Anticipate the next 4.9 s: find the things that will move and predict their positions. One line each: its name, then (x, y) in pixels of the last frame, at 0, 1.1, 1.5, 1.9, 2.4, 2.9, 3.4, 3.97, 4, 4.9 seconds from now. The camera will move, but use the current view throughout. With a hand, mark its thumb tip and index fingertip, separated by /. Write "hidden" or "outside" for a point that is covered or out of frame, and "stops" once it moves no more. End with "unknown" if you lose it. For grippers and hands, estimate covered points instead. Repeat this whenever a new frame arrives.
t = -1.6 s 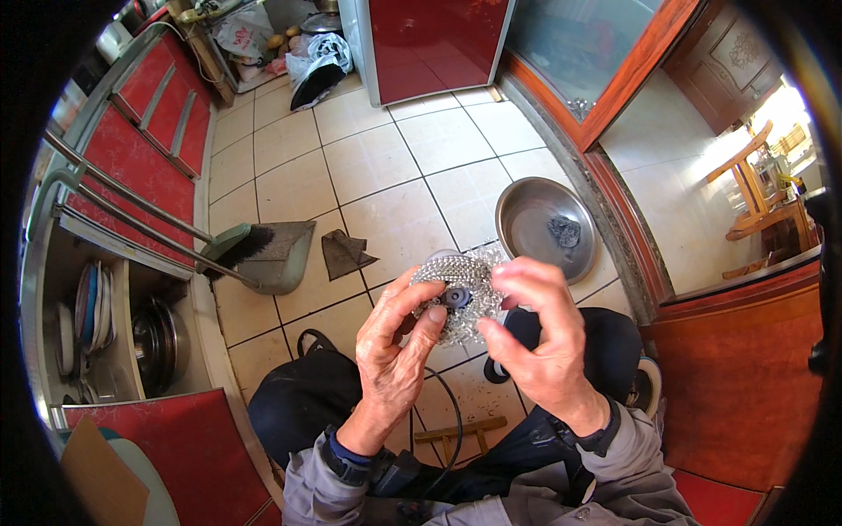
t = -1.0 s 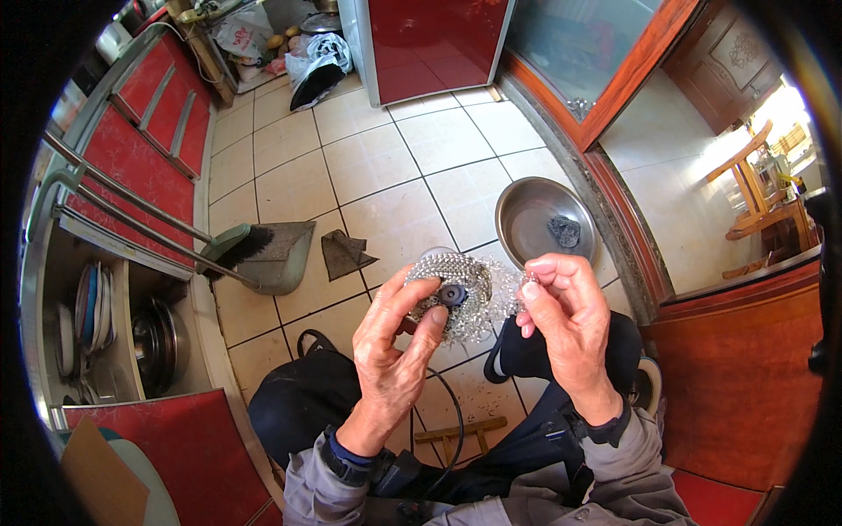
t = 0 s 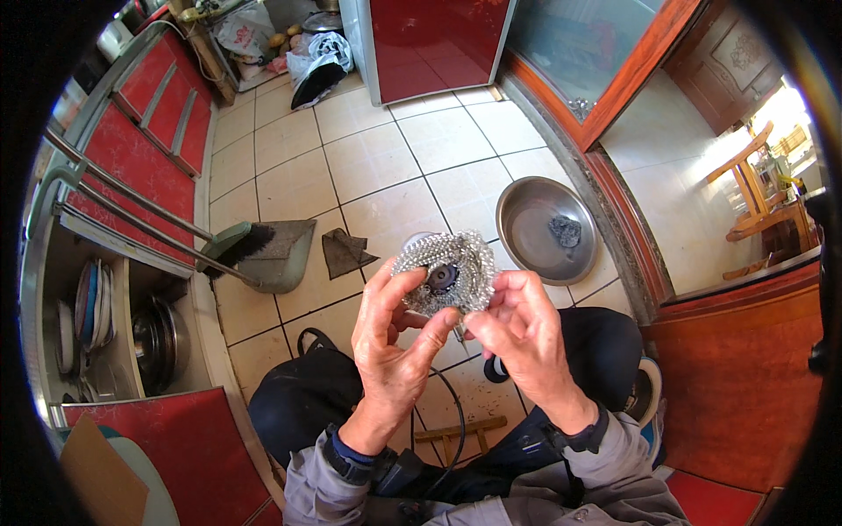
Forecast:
steel wool scrubber with plastic handle: (446, 274) (432, 267) (434, 266) (442, 270) (456, 279) (459, 286) (448, 277) (443, 274) (443, 275) (445, 287)
left hand: (452, 316)/(421, 271) (426, 306)/(396, 259) (423, 303)/(397, 256) (410, 318)/(404, 260) (450, 319)/(428, 272) (456, 322)/(441, 282) (451, 313)/(433, 280) (449, 314)/(430, 281) stops
right hand: (478, 314)/(486, 293) (489, 330)/(485, 307) (488, 331)/(487, 302) (497, 328)/(504, 305) (524, 309)/(536, 286) (503, 305)/(492, 289) (484, 306)/(491, 288) (470, 307)/(468, 291) (469, 314)/(465, 295) (464, 320)/(456, 298)

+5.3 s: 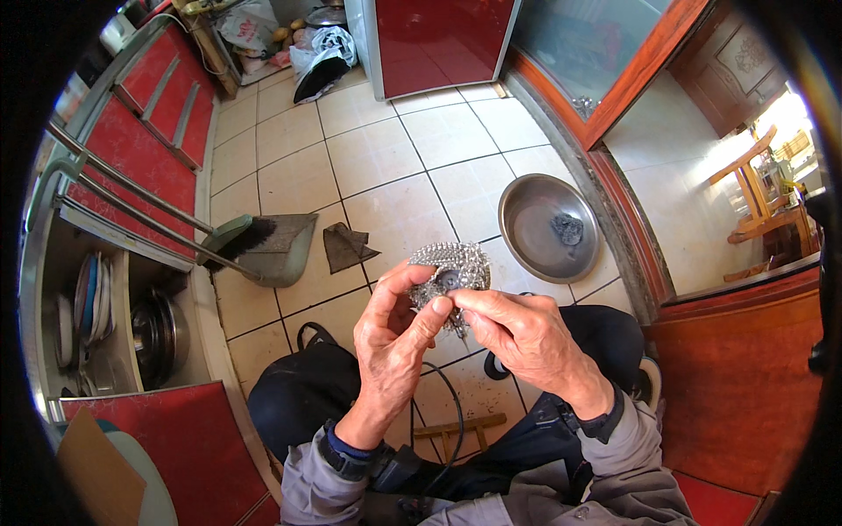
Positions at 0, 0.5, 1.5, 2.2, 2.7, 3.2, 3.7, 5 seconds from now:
steel wool scrubber with plastic handle: (450, 276) (447, 283) (432, 271) (402, 256) (386, 252) (385, 254) (368, 250) (394, 256)
thin metal wire: hidden hidden hidden (421, 316) (430, 322) (455, 328) (446, 349) (458, 315)
left hand: (442, 305)/(432, 276) (437, 302)/(428, 278) (429, 290)/(406, 269) (393, 274)/(371, 257) (373, 267)/(353, 254) (376, 268)/(354, 254) (356, 264)/(336, 253) (382, 270)/(362, 256)
right hand: (466, 320)/(455, 289) (466, 317)/(464, 291) (491, 308)/(487, 278) (438, 345)/(431, 342) (471, 360)/(463, 361) (520, 373)/(510, 372) (522, 419)/(517, 412) (515, 341)/(520, 337)

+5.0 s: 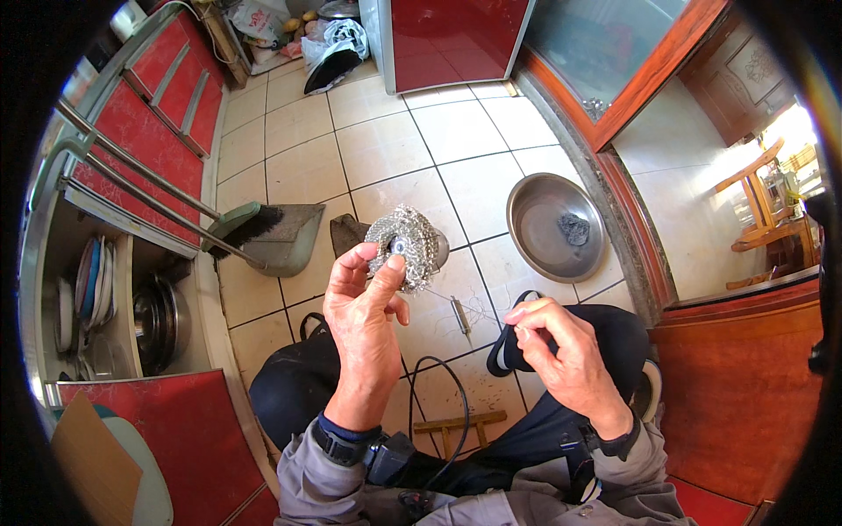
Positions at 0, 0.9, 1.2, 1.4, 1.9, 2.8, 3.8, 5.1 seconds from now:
steel wool scrubber with plastic handle: (407, 246) (360, 234) (352, 233) (352, 232) (348, 229) (416, 244) (460, 249) (474, 290)
thin metal wire: (467, 308) (472, 286) (473, 287) (474, 285) (470, 267) hidden (493, 288) (493, 305)
left hand: (394, 259)/(374, 245) (352, 250)/(331, 242) (345, 249)/(322, 242) (342, 248)/(323, 242) (343, 250)/(317, 241) (425, 273)/(389, 246) (458, 304)/(434, 250) (473, 314)/(468, 275)
right hand: (523, 335)/(528, 332) (570, 304)/(556, 309) (583, 309)/(570, 309) (592, 306)/(574, 299) (590, 295)/(573, 273) (435, 297)/(425, 289) (499, 303)/(493, 284) (508, 321)/(492, 317)

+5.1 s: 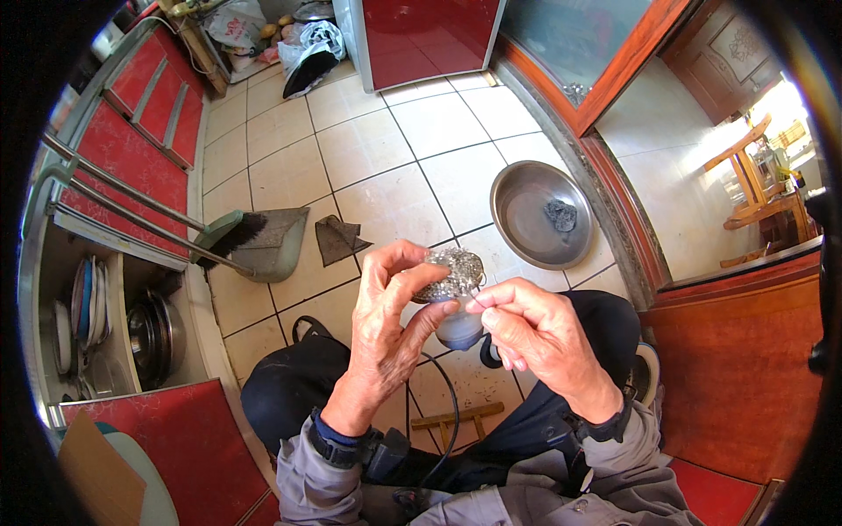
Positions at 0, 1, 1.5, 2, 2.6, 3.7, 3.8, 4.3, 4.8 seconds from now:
steel wool scrubber with plastic handle: (451, 284) (442, 282) (440, 280) (441, 280) (456, 296) (480, 307) (480, 305) (477, 302) (468, 293)
thin metal wire: (471, 299) (447, 321) (433, 332) (421, 342) (441, 364) hidden hidden hidden (508, 284)
left hand: (452, 309)/(443, 270) (435, 295)/(422, 265) (424, 295)/(408, 257) (420, 300)/(402, 260) (434, 324)/(426, 281) (464, 338)/(470, 316) (463, 336)/(474, 315) (458, 334)/(469, 310) (451, 323)/(455, 293)
right hand: (487, 314)/(471, 310) (468, 359)/(455, 365) (448, 375)/(438, 370) (438, 395)/(429, 386) (464, 407)/(453, 393) (521, 308)/(525, 306) (524, 307)/(530, 305) (537, 295)/(538, 296) (538, 275)/(542, 252)

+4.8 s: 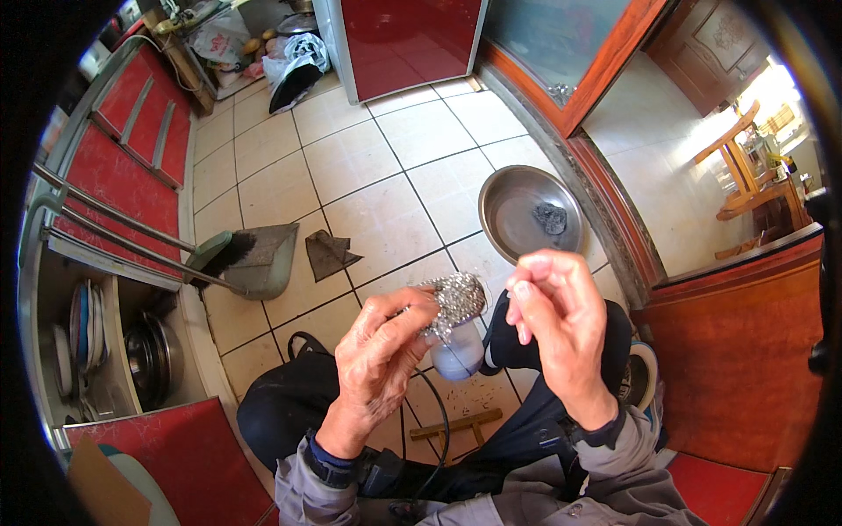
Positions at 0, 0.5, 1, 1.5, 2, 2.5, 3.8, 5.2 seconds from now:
steel wool scrubber with plastic handle: (453, 309) (440, 295) (445, 298) (442, 298) (458, 304) (459, 304) (448, 298) (449, 307)
thin metal wire: (492, 299) (459, 329) (427, 356) (448, 343) (469, 329) (491, 314) hidden (486, 288)
left hand: (438, 339)/(438, 310) (425, 328)/(427, 303) (425, 329)/(437, 310) (430, 331)/(416, 305) (437, 338)/(443, 318) (437, 336)/(444, 317) (433, 328)/(430, 300) (437, 333)/(423, 304)
right hand: (522, 288)/(526, 264) (455, 359)/(453, 353) (440, 394)/(428, 385) (500, 318)/(509, 302) (498, 300)/(513, 295) (497, 311)/(516, 311) (467, 324)/(475, 308) (508, 295)/(500, 278)

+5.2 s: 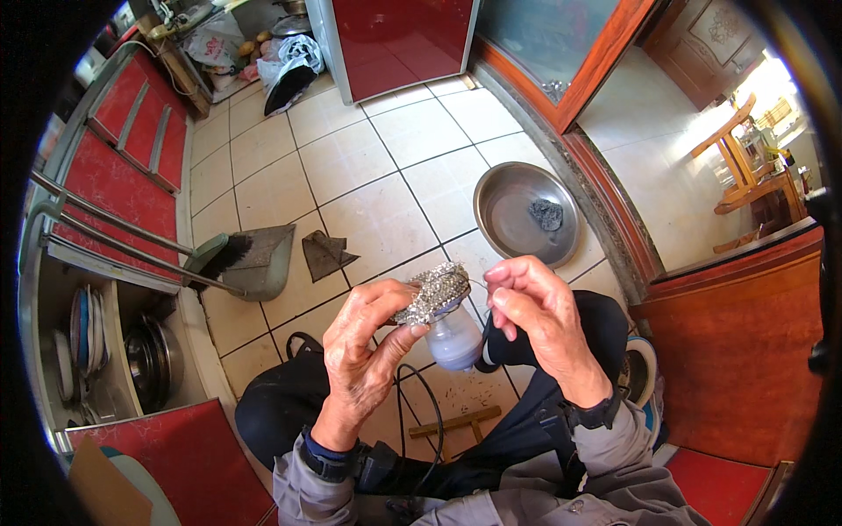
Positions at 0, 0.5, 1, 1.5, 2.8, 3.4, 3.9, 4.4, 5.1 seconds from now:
steel wool scrubber with plastic handle: (439, 304) (435, 301) (457, 345) (476, 357) (483, 380) (428, 304) (415, 284) (408, 277) (399, 272)
thin metal wire: (478, 284) (480, 277) (457, 273) (455, 278) hidden hidden hidden hidden hidden
left hand: (428, 330)/(414, 301) (424, 326)/(412, 296) (449, 350)/(438, 316) (468, 367)/(471, 342) (464, 391)/(472, 371) (405, 337)/(383, 312) (407, 325)/(397, 311) (403, 319)/(400, 307) (401, 320)/(379, 301)
right hand: (499, 290)/(492, 274) (528, 264)/(524, 280) (472, 185)/(467, 200) (453, 206)/(452, 222) (505, 165)/(497, 178) (468, 246)/(466, 261) (460, 256)/(459, 265) (451, 266)/(434, 266) (435, 282)/(446, 277)

